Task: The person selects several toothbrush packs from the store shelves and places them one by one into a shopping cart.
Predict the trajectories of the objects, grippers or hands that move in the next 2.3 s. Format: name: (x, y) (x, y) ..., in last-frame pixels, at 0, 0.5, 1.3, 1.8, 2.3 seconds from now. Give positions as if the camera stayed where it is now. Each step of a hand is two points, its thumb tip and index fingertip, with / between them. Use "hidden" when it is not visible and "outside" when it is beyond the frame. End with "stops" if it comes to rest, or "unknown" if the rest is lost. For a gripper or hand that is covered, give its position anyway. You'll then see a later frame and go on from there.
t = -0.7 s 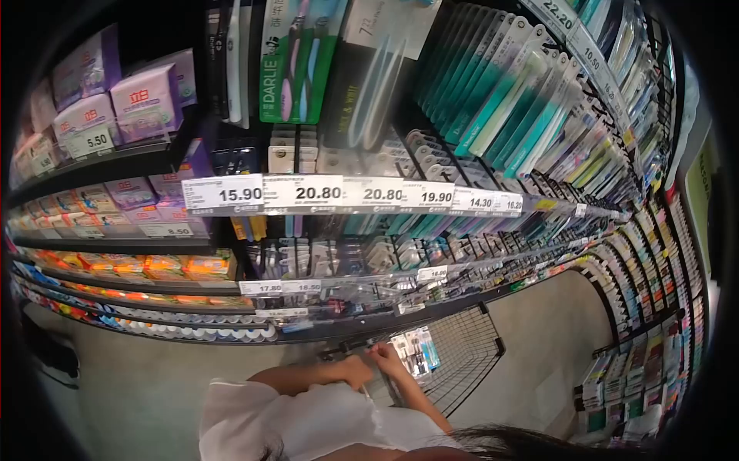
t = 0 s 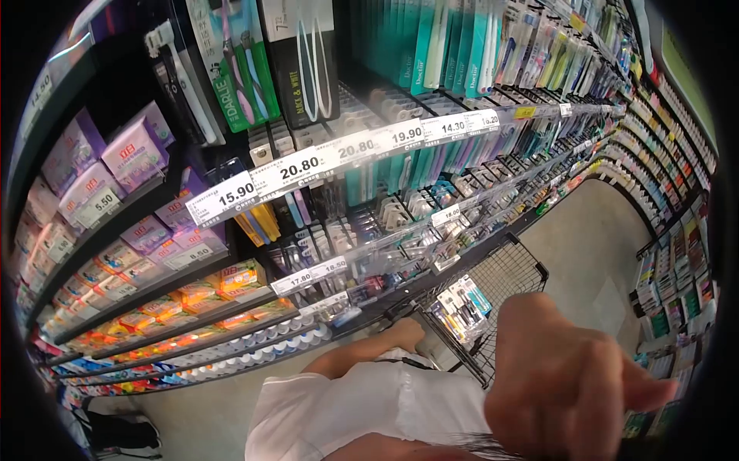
right hand: (662, 372)/outside (554, 441)/outside outside (397, 200)/(415, 185) (385, 184)/(414, 168)

